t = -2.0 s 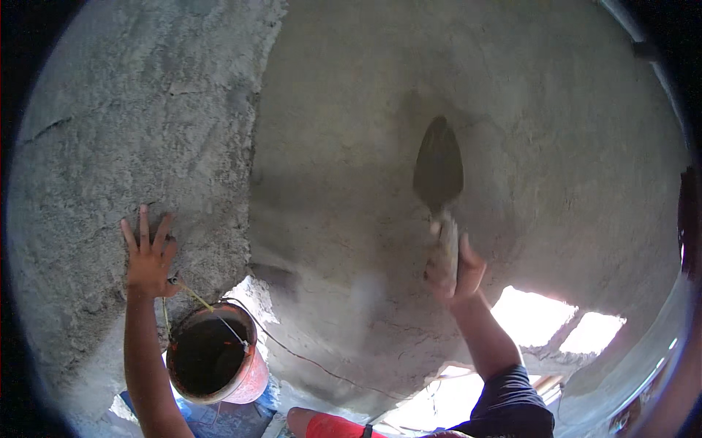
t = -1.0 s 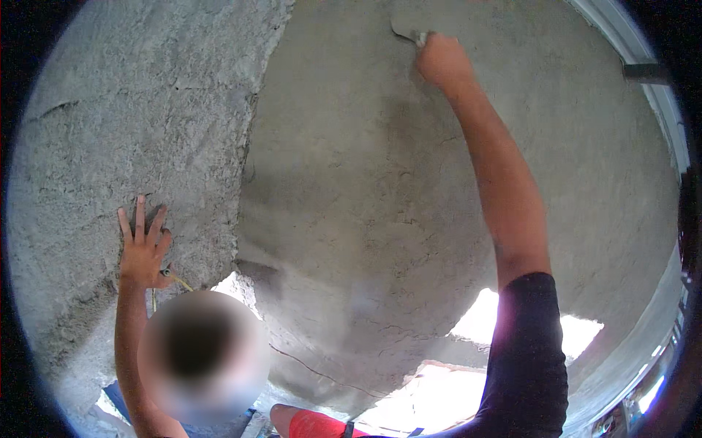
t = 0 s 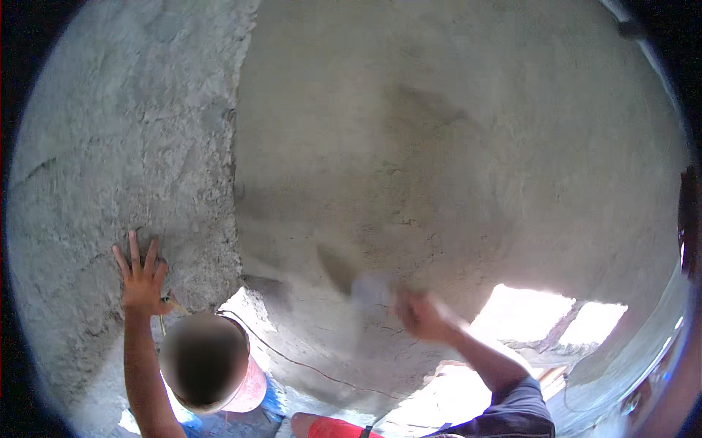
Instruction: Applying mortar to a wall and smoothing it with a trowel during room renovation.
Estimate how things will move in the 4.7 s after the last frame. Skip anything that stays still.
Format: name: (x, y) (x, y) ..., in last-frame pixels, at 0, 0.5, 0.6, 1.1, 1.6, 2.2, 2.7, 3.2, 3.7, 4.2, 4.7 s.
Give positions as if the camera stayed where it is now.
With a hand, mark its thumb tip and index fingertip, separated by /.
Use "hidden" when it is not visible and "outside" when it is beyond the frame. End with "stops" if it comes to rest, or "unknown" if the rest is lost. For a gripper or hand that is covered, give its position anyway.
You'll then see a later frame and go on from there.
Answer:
metal masonry trowel: (353, 283) hidden hidden hidden outside outside outside outside outside (396, 436) outside
orange mortar bucket with yellow handle: (213, 364) (225, 376) (221, 375) (214, 367) (223, 356) (222, 370) (219, 370) (212, 374) (183, 377) (197, 370) (245, 387)
left hand: (166, 304)/(155, 271) (191, 322)/(188, 317) (187, 317)/(182, 314) (158, 284)/(159, 255) (157, 279)/(157, 245) (159, 279)/(155, 244) (152, 279)/(153, 243) (150, 277)/(149, 237) (121, 258)/(128, 229) (138, 270)/(139, 247) (192, 310)/(190, 301)
right hand: (399, 317)/(397, 306) outside outside outside outside outside outside outside outside outside outside

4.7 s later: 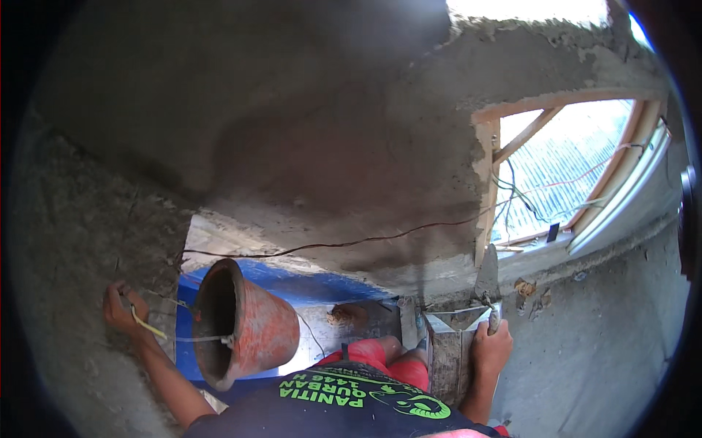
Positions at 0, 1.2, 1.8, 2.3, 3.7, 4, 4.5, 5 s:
metal masonry trowel: (487, 290) (499, 300) (512, 277) (529, 278) (530, 286) (526, 288) hidden hidden
orange mortar bucket with yellow handle: (245, 325) (327, 301) (302, 331) (288, 350) (356, 309) (344, 325) (343, 328) (347, 331)
left hand: (125, 289)/(121, 283) (276, 285)/(277, 282) (249, 310)/(251, 305) (251, 331)/(255, 327) (348, 293)/(348, 288) (334, 304)/(333, 300) (319, 317)/(320, 315) (329, 313)/(331, 312)
right hand: (485, 323)/(497, 327) (494, 326)/(499, 335) (515, 304)/(513, 316) (523, 315)/(522, 320) (481, 261)/(489, 249) (470, 270)/(478, 258) (475, 382)/(484, 378) (472, 375)/(481, 368)

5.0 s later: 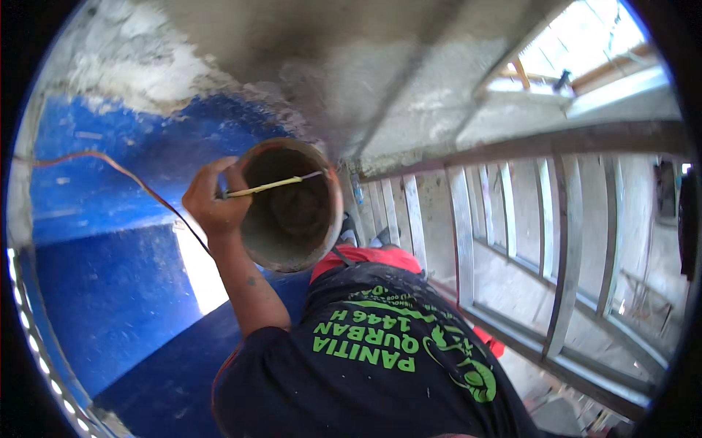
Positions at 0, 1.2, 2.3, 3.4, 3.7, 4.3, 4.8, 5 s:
metal masonry trowel: hidden (291, 107) (301, 137) (285, 188) (279, 190) (287, 226) (301, 214) (297, 231)
orange mortar bucket with yellow handle: (285, 205) (264, 194) (291, 195) (263, 196) (261, 203) (259, 211) (266, 214) (269, 214)
left hand: (229, 163)/(233, 158) (247, 183)/(240, 173) (270, 211)/(262, 203) (246, 214)/(242, 209) (248, 216)/(244, 209) (247, 225)/(243, 210) (255, 225)/(252, 218) (254, 222)/(250, 209)
right hand: (575, 263)/(580, 248) (288, 155)/(299, 161) (310, 171)/(321, 164) (319, 179)/(316, 175) (313, 188)/(309, 185) (313, 216)/(317, 213) (335, 205)/(331, 201) (330, 222)/(324, 218)

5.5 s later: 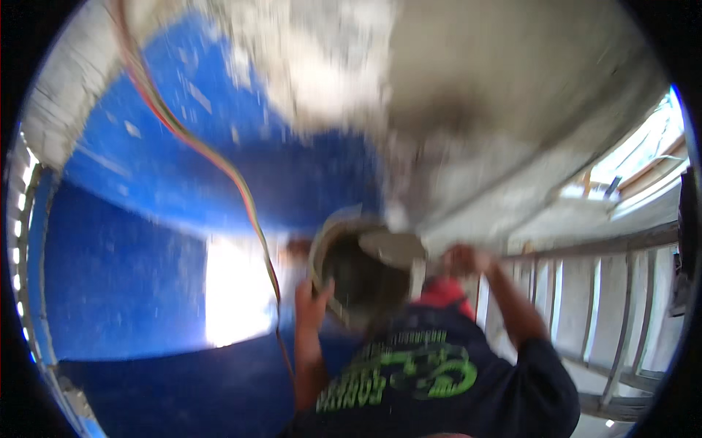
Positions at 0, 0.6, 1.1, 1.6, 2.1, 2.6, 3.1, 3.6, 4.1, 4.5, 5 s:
metal masonry trowel: (406, 253) outside hidden hidden hidden hidden hidden hidden (444, 217) (421, 261) (383, 282)
orange mortar bucket with yellow handle: (365, 273) (350, 271) (347, 267) (350, 272) (357, 279) (358, 278) (362, 276) (360, 262) (360, 265) (367, 276) (375, 273)
left hand: (329, 285)/(323, 282) (323, 288)/(317, 273) (320, 279)/(312, 264) (321, 287)/(314, 274) (328, 296)/(322, 283) (329, 294)/(324, 283) (335, 293)/(323, 272) (331, 285)/(324, 272) (335, 283)/(324, 259) (342, 287)/(337, 269) (357, 284)/(355, 269)
right hand: (445, 266)/(438, 260) (491, 32)/outside unknown

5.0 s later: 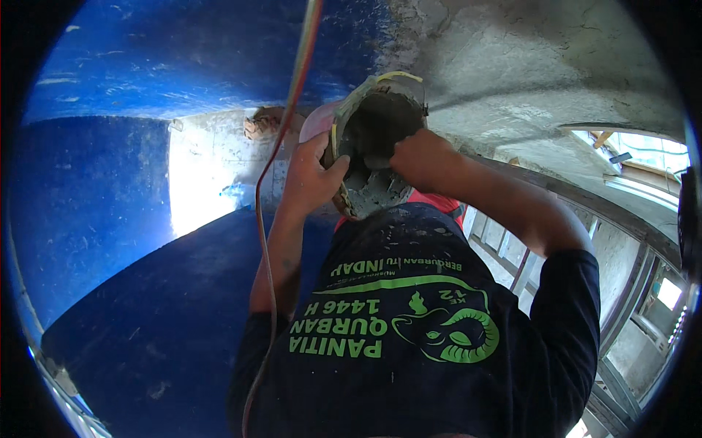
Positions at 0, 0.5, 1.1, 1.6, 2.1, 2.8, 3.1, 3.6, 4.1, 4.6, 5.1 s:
metal masonry trowel: (376, 160) (417, 150) (411, 142) (395, 177) (509, 43) hidden hidden hidden hidden hidden (515, 79)
orange mortar bucket with yellow handle: (371, 148) (369, 153) (372, 147) (367, 146) (353, 148) (355, 113) (347, 128) (353, 134) (357, 136) (359, 153) (354, 148)
left hand: (345, 159)/(344, 139) (343, 165)/(340, 144) (342, 156)/(339, 138) (344, 148)/(341, 131) (320, 158)/(310, 140) (323, 124)/(312, 107) (320, 144)/(309, 126) (322, 149)/(310, 131) (325, 154)/(312, 136) (327, 165)/(316, 142) (322, 163)/(314, 152)
right hand: (415, 170)/(414, 167) (459, 143)/(445, 134) (455, 153)/(440, 143) (435, 175)/(422, 168) (543, 114)/(514, 83) unknown

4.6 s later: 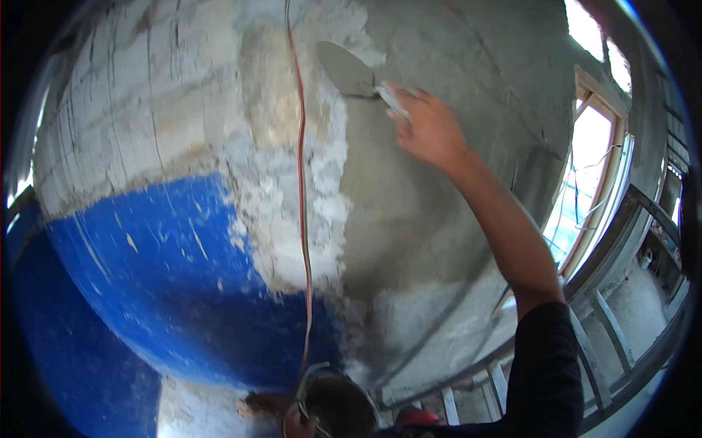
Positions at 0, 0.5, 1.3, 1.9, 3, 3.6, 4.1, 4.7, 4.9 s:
metal masonry trowel: (362, 83) (406, 325) (349, 416) (342, 422) (393, 80) (383, 56) (376, 74) (410, 36) (380, 49)
left hand: (317, 418)/(306, 404) (313, 416)/(305, 410) (326, 419)/(323, 408) (325, 424)/(323, 415) (316, 419)/(305, 405) (308, 417)/(296, 405) (316, 421)/(309, 409) (319, 421)/(309, 406) (317, 423)/(312, 410)
right hand: (401, 113)/(399, 83) (430, 345)/(407, 340) (379, 413)/(375, 412) (368, 418)/(368, 417) (407, 141)/(422, 101) (404, 108)/(406, 66) (405, 124)/(400, 84) (422, 85)/(426, 49) (410, 93)/(404, 59)

